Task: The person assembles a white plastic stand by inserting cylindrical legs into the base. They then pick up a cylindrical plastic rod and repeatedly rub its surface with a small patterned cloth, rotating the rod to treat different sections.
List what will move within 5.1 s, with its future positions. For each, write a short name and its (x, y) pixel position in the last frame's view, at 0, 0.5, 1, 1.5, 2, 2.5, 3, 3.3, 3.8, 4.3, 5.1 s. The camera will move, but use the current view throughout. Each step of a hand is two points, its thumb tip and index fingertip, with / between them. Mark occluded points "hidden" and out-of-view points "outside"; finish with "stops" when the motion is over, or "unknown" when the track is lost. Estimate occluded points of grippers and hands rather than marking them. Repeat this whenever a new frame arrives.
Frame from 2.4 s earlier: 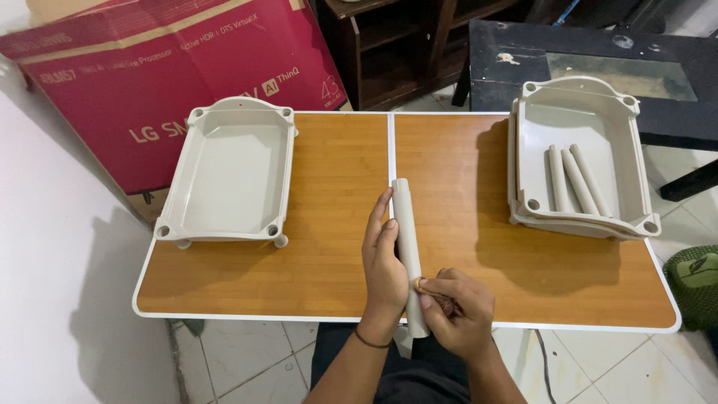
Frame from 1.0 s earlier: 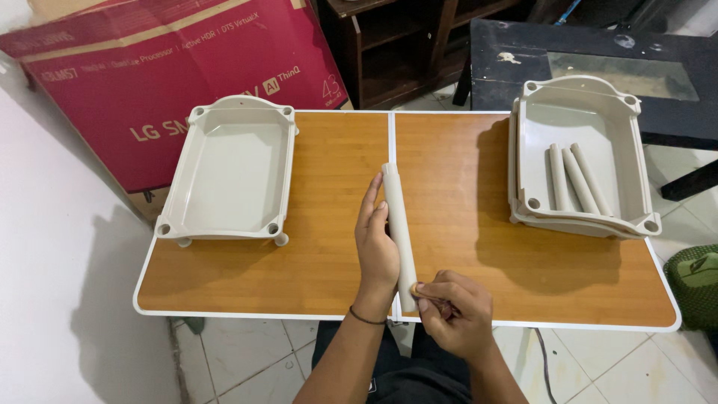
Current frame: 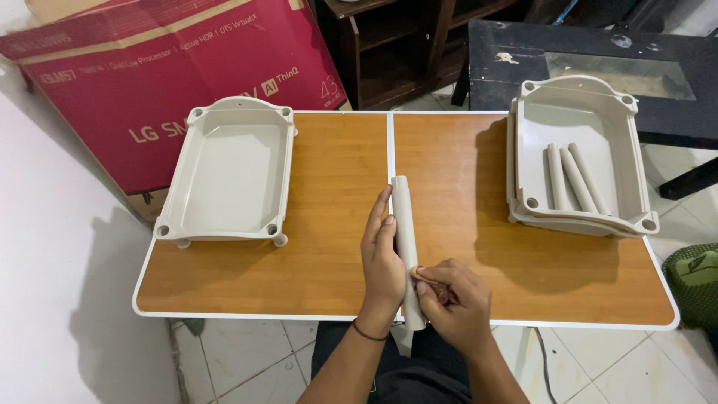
white plastic rod: (407, 252) (397, 246) (396, 247) (400, 247) (414, 268) (422, 286) (429, 295) (429, 298) (428, 295) (426, 296) (427, 302)
small patterned cloth: (435, 286) (424, 310) (426, 297) (425, 308) (439, 281) (442, 253) (450, 241) (456, 238) (451, 238) (453, 246) (452, 248)
left hand: (387, 220)/(390, 187) (377, 215)/(380, 182) (375, 214)/(375, 183) (381, 220)/(384, 188) (397, 231)/(401, 197) (411, 251)/(412, 216) (421, 260)/(423, 228) (422, 263)/(426, 230) (420, 258)/(422, 225) (421, 255)/(431, 227) (420, 260)/(429, 229)
right hand: (422, 286)/(420, 275) (417, 307)/(410, 293) (416, 299)/(412, 287) (419, 304)/(414, 290) (431, 284)/(426, 261) (436, 247)/(430, 227) (447, 242)/(439, 227) (453, 236)/(446, 220) (449, 239)/(444, 221) (453, 246)/(448, 230) (448, 244)/(450, 233)

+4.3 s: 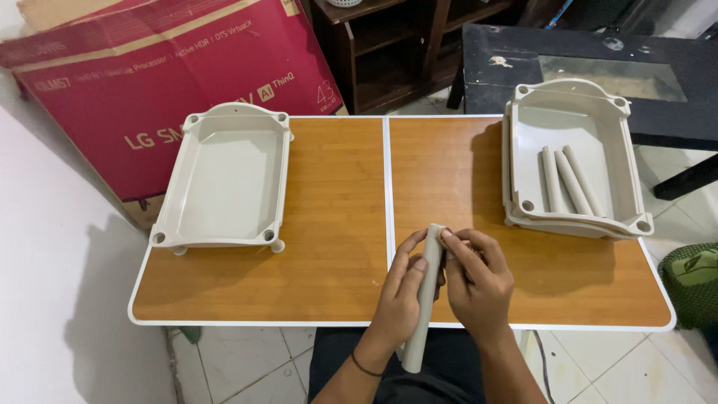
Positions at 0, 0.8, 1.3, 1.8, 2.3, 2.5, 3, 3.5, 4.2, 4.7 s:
right hand: (452, 249)/(447, 233) (447, 247)/(449, 236) (445, 249)/(444, 238) (446, 252)/(443, 238) (451, 247)/(449, 234) (447, 249)/(445, 238) (447, 250)/(445, 237) (449, 246)/(447, 233) (439, 254)/(437, 241) (437, 260)/(435, 247)

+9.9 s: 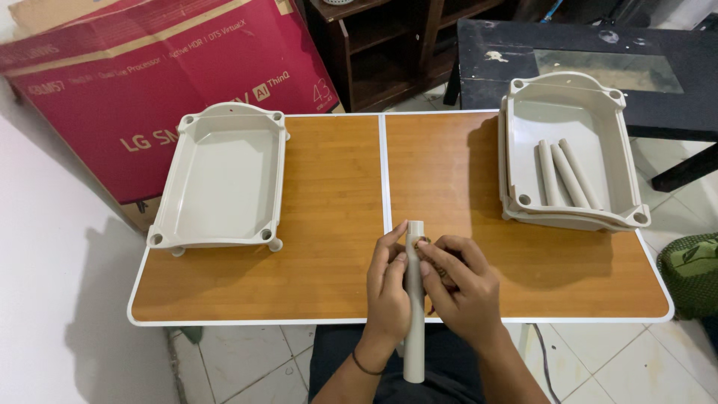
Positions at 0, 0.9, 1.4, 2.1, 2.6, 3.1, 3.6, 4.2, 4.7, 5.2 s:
white plastic rod: (416, 301) (421, 303) (419, 303) (420, 304) (415, 300) (416, 301) (414, 296) (415, 286) (412, 273) (404, 255)
small patterned cloth: (438, 264) (451, 262) (450, 275) (453, 268) (445, 281) (447, 278) (445, 288) (448, 290) (446, 283) (441, 287)
left hand: (399, 258)/(408, 223) (406, 260)/(416, 229) (408, 261)/(418, 227) (409, 259)/(419, 228) (402, 256)/(409, 223) (402, 255)/(410, 224) (402, 251)/(409, 218) (400, 242)/(408, 211) (396, 231)/(404, 200) (387, 214)/(394, 185)
right hand: (429, 260)/(426, 243) (435, 253)/(440, 239) (432, 260)/(436, 246) (435, 257)/(441, 245) (427, 267)/(432, 253) (426, 270)/(431, 260) (424, 275)/(428, 265) (426, 277)/(430, 268) (427, 276)/(429, 269) (420, 279)/(422, 271)

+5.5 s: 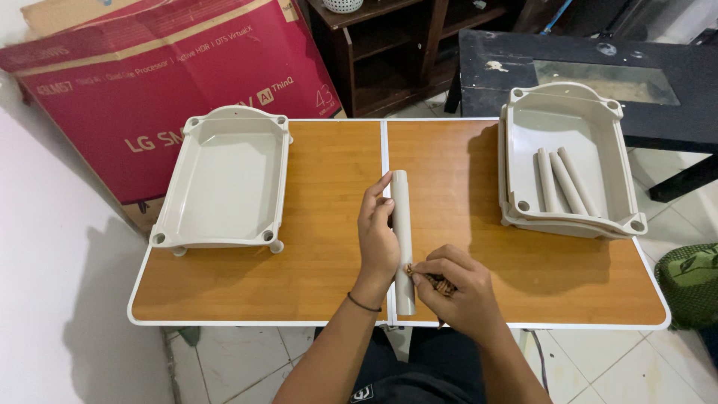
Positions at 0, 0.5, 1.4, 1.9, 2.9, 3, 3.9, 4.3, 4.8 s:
white plastic rod: (404, 242) (404, 230) (401, 225) (401, 225) (403, 244) (404, 253) (411, 285) (413, 293) (419, 306)
small patterned cloth: (436, 284) (434, 280) (438, 284) (434, 298) (437, 292) (448, 276) (435, 256) (437, 259) (442, 258)
left hand: (387, 203)/(396, 175) (389, 191)/(396, 165) (385, 188)/(392, 163) (383, 190)/(391, 164) (396, 204)/(396, 176) (396, 210)/(398, 181) (404, 240)/(414, 219) (410, 244)/(422, 223) (413, 253)/(426, 232)
right hand: (416, 273)/(418, 265) (415, 271)/(417, 263) (418, 279)/(418, 271) (416, 292)/(415, 286) (423, 283)/(426, 272) (435, 260)/(438, 252) (427, 252)/(434, 223) (435, 250)/(434, 230) (445, 246)/(444, 228)

